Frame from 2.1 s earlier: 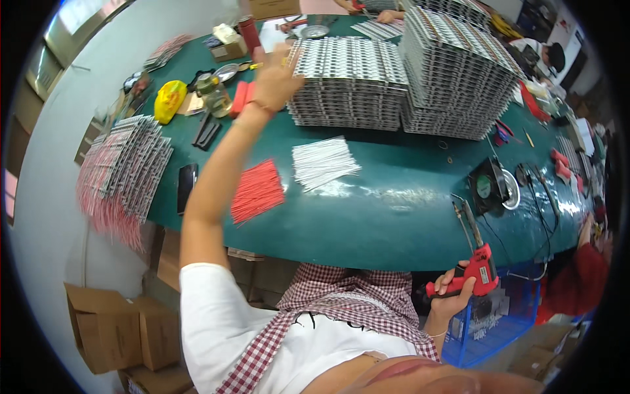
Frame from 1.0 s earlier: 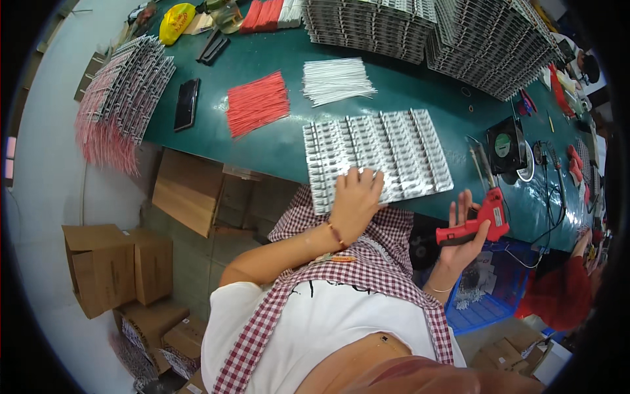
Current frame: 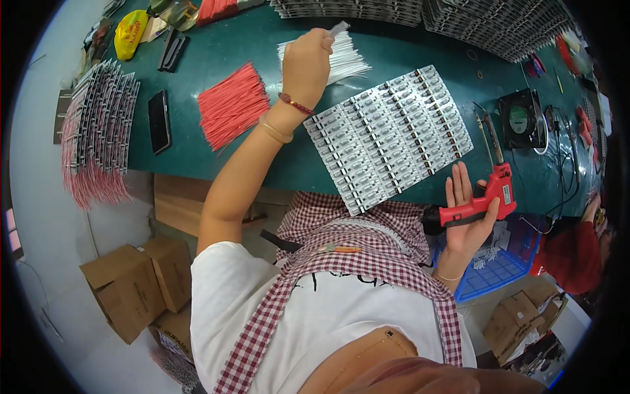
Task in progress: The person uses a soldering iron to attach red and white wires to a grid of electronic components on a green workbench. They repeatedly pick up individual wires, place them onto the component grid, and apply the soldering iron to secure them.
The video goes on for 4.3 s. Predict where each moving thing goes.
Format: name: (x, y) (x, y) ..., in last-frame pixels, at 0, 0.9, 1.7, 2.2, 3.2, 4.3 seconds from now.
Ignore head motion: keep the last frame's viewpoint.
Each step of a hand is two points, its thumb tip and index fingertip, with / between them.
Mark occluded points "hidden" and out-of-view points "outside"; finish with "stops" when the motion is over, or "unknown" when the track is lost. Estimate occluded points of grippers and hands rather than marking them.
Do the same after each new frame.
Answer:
red soldering gun: (497, 192) (491, 192) (494, 184) (404, 170) (400, 182) (402, 193)
small bunch of white wires: (333, 33) (283, 58) (286, 147) (269, 149) (269, 145) (276, 154)
left hand: (330, 43)/(328, 43) (286, 60)/(300, 54) (281, 146)/(285, 136) (293, 146)/(306, 128) (297, 143)/(308, 126) (303, 150)/(314, 134)
right hand: (498, 198)/(482, 180) (492, 200)/(476, 184) (493, 192)/(474, 176) (394, 187)/(388, 178) (381, 200)/(386, 187) (382, 214)/(382, 208)

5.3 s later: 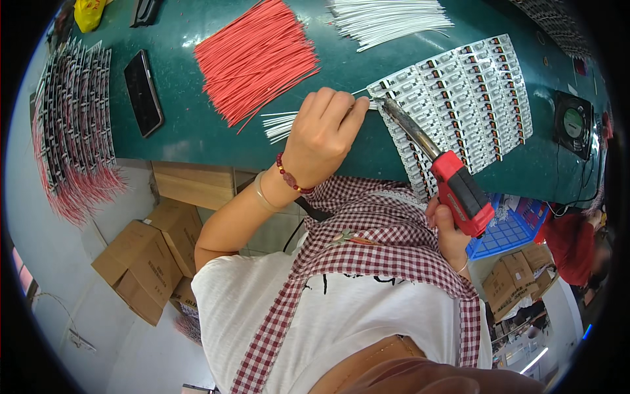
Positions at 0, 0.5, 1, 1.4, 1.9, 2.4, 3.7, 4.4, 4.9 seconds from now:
red soldering gun: (456, 185) (469, 192) (457, 185) (457, 187) (460, 187) (499, 194) (555, 175) (475, 179) (461, 178)
white circuit board panel: (453, 109) (453, 109) (453, 109) (453, 109) (453, 109) (453, 109) (446, 97) (447, 105) (447, 105)
small bunch of white wires: (306, 120) (306, 117) (306, 119) (308, 120) (308, 120) (307, 120) (406, 206) (309, 135) (310, 136)
left hand: (345, 118)/(364, 99) (349, 113)/(363, 100) (345, 115)/(364, 100) (346, 116)/(365, 99) (347, 116)/(366, 98) (348, 115)/(367, 98) (400, 206)/(408, 202) (345, 124)/(359, 109) (348, 123)/(360, 108)
right hand: (433, 207)/(434, 191) (449, 215)/(447, 183) (434, 206)/(437, 184) (434, 203)/(432, 198) (436, 207)/(435, 194) (483, 218)/(474, 185) (559, 181)/(546, 158) (457, 200)/(454, 175) (437, 199)/(443, 180)

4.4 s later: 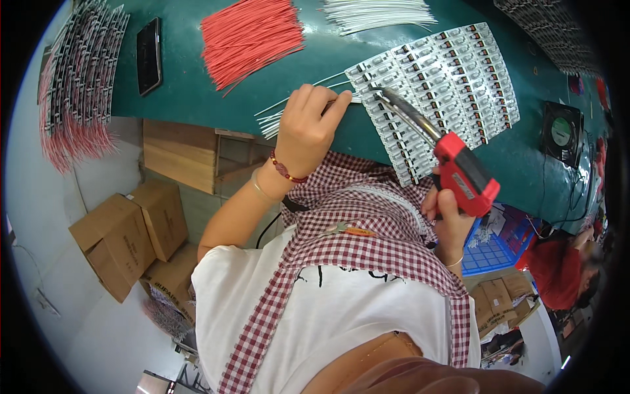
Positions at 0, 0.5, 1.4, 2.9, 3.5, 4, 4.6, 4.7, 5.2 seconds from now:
red soldering gun: (461, 169) (445, 172) (437, 176) (453, 193) (451, 194) (448, 198) (442, 198) (448, 202) (440, 199)
small bunch of white wires: (294, 116) (296, 117) (294, 118) (297, 120) (297, 123) (300, 127) stops
left hand: (331, 109)/(347, 93) (334, 108)/(348, 92) (334, 109)/(347, 93) (339, 115)/(351, 102) (338, 116)/(353, 103) (342, 125)/(357, 111) stops
right hand: (443, 189)/(439, 167) (422, 192)/(427, 174) (413, 199)/(417, 185) (421, 205)/(425, 199) (420, 206)/(423, 198) (416, 213)/(419, 205) stops

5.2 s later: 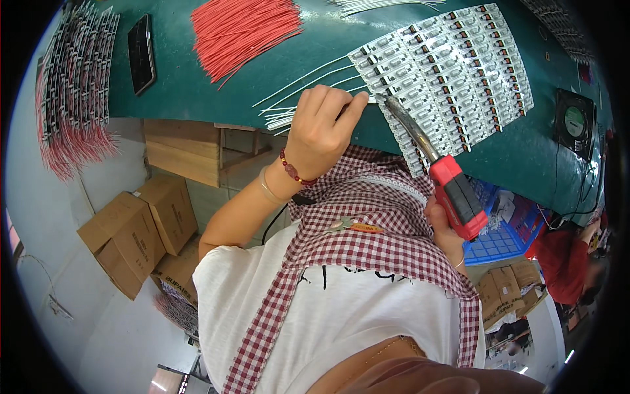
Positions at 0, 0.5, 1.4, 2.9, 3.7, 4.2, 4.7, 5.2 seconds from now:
red soldering gun: (453, 189) (468, 197) (469, 202) (466, 208) (469, 210) (458, 210) (472, 218) (458, 216)
small bunch of white wires: (303, 115) (305, 122) (306, 126) (313, 129) (317, 140) (325, 144) (322, 144) (329, 152)
left hand: (348, 109)/(364, 95) (351, 118)/(369, 103) (352, 124)/(371, 108) (356, 131)/(375, 113) (360, 137)/(380, 120) (364, 144)/(385, 128) (365, 143)/(384, 129) (370, 150)/(388, 137)
right hand: (425, 206)/(429, 192) (430, 213)/(434, 203) (434, 220)/(435, 203) (435, 223)/(436, 213) (440, 228)/(441, 210) (431, 228)/(440, 206) (442, 235)/(439, 226) (431, 230)/(432, 222)

